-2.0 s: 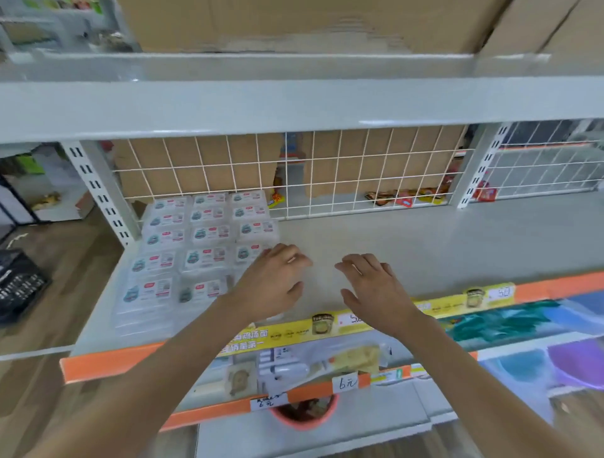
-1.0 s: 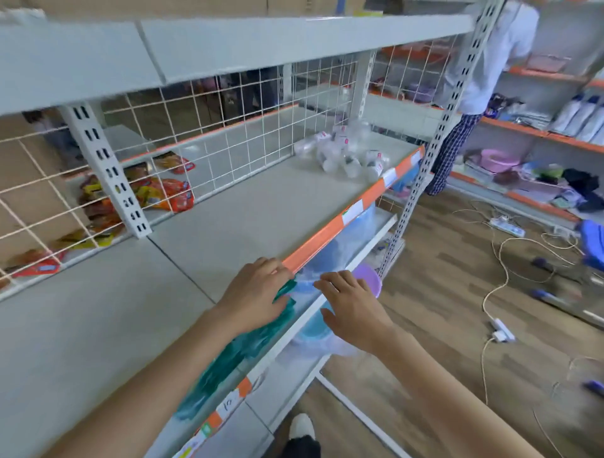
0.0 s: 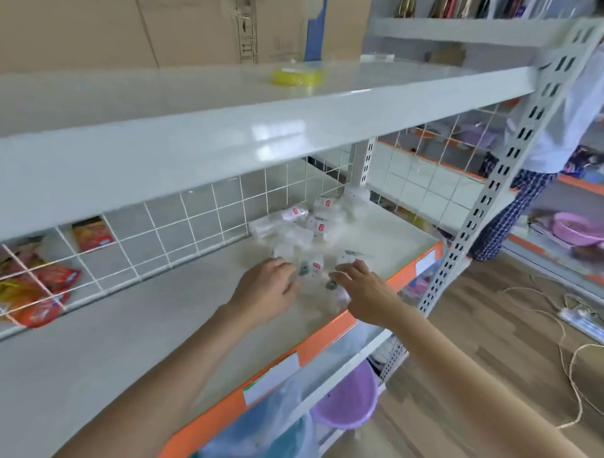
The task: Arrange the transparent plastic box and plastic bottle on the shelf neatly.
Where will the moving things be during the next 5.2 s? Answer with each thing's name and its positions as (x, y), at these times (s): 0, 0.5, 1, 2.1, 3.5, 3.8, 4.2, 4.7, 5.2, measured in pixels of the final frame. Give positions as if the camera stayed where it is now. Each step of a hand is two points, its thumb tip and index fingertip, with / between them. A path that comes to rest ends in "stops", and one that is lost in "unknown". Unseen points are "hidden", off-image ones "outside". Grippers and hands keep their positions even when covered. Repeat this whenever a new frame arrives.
small clear plastic bottle: (311, 266) (302, 271) outside hidden outside outside stops
small clear plastic bottle: (338, 292) (335, 293) (176, 431) hidden hidden hidden hidden hidden outside
left hand: (296, 277)/(291, 274) (306, 281)/(297, 250) outside/(70, 439) unknown
right hand: (348, 294)/(329, 266) (331, 305)/(322, 273) (185, 450)/(174, 395) outside outside outside unknown

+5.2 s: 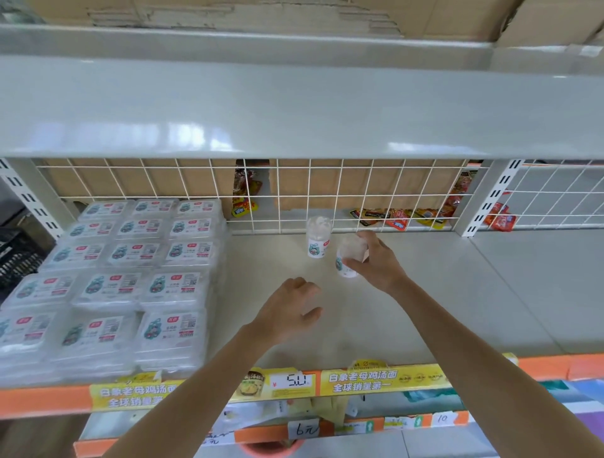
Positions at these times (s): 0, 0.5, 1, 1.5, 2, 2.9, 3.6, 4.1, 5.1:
small clear plastic bottle: (350, 256) (344, 239) stops
small clear plastic bottle: hidden hidden outside outside outside outside outside outside (389, 329)
small clear plastic bottle: hidden hidden outside outside outside outside outside outside (393, 289)
left hand: (320, 307)/(318, 287) (335, 305)/(336, 290) (529, 340)/(521, 326) outside outside outside outside outside (395, 341)/(360, 315)
right hand: (343, 260)/(356, 234) (363, 256)/(366, 238) (596, 379)/(577, 356) outside outside outside outside outside (414, 302)/(404, 273)

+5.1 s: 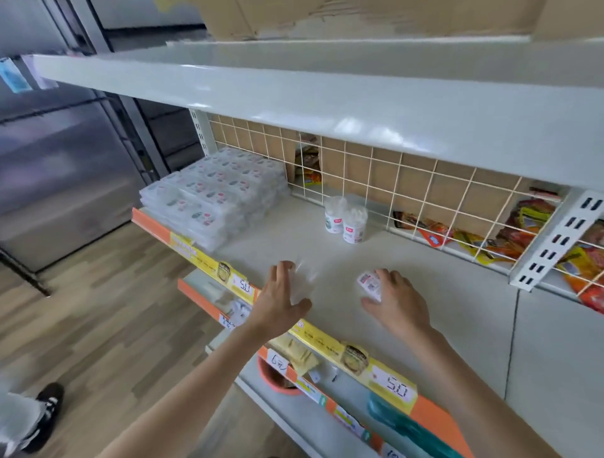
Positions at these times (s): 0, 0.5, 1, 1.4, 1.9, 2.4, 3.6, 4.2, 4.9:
small clear plastic bottle: (301, 280) (332, 262) (321, 276) (326, 274) (316, 243) (321, 228) stops
small clear plastic bottle: (372, 284) (416, 291) (416, 291) (416, 291) (416, 291) (416, 291) (346, 283) (344, 269) (338, 237)
left hand: (308, 297)/(294, 264) (335, 279)/(338, 253) (319, 265)/(321, 258) (330, 286)/(324, 273) (320, 260)/(305, 247) (319, 245)/(307, 230) (332, 301)/(317, 272) (326, 281)/(324, 265) (295, 278)/(302, 276)
right hand: (363, 292)/(376, 268) (352, 264)/(357, 245) (341, 269)/(341, 260) (330, 267)/(339, 260) (327, 282)/(330, 275) (327, 284)/(330, 279) (333, 274)/(346, 268) (323, 270)/(346, 249) (337, 254)/(352, 246)

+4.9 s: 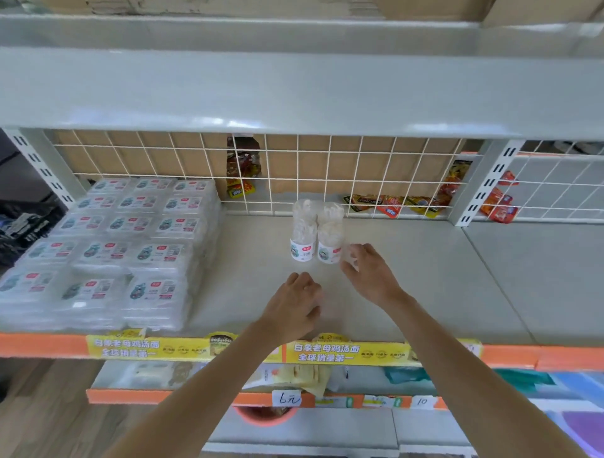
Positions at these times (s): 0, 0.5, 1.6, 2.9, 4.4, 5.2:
small clear plastic bottle: hidden hidden outside outside outside (473, 422)
small clear plastic bottle: hidden hidden outside outside outside (436, 339)
left hand: (316, 305)/(314, 299) (418, 328)/(416, 330) outside outside outside (432, 410)/(390, 397)
right hand: (342, 261)/(347, 246) (471, 354)/(460, 335) outside outside outside (437, 357)/(425, 323)

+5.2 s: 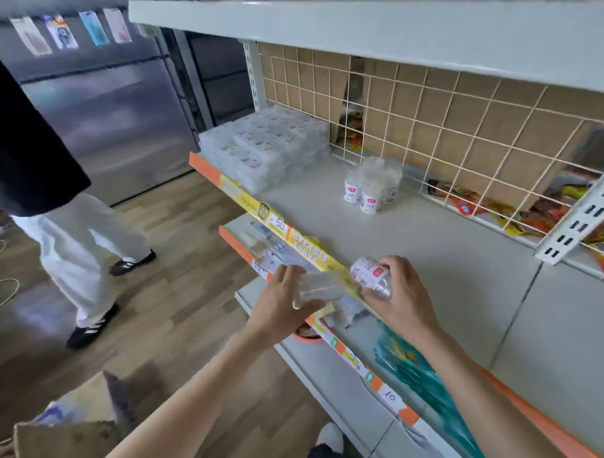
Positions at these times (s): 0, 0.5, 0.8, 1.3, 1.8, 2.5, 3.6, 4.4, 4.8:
small clear plastic bottle: (318, 288) (333, 224) (349, 216) (334, 208) (344, 210) (331, 198) (339, 196) stops
small clear plastic bottle: (372, 277) (385, 234) (414, 234) (416, 234) (416, 234) (416, 234) (357, 227) (359, 221) (358, 206)
left hand: (324, 298)/(306, 273) (332, 241)/(327, 216) (346, 234)/(348, 210) (339, 221)/(335, 199) (336, 232)/(348, 205) (315, 221)/(317, 210) (347, 228)/(354, 216) (342, 234)/(348, 214) (339, 233)/(337, 229)
right hand: (368, 294)/(379, 269) (378, 250)/(391, 229) (414, 241)/(429, 221) (328, 227)/(354, 212) (335, 225)/(351, 220) (323, 202)/(338, 180) (356, 242)/(361, 219) (347, 219)/(364, 203) (351, 206)/(363, 189)

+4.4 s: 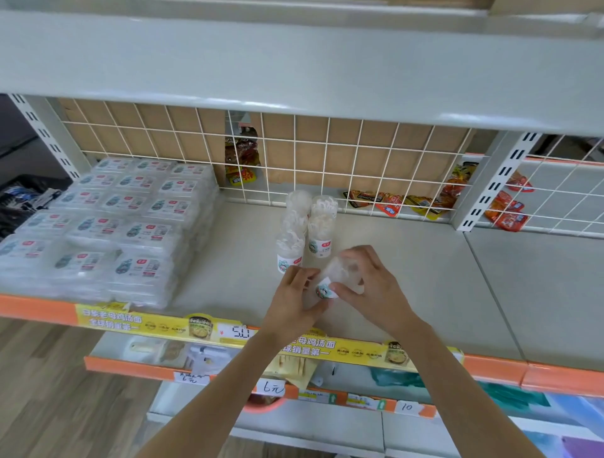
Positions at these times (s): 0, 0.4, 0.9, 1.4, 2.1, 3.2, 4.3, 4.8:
small clear plastic bottle: (340, 277) (321, 258) stops
left hand: (327, 300)/(319, 273) (321, 299)/(313, 296) (345, 319)/(338, 319) outside/(595, 416) outside outside outside outside
right hand: (332, 284)/(339, 256) (318, 263)/(319, 237) (408, 340)/(400, 321) outside outside outside outside outside

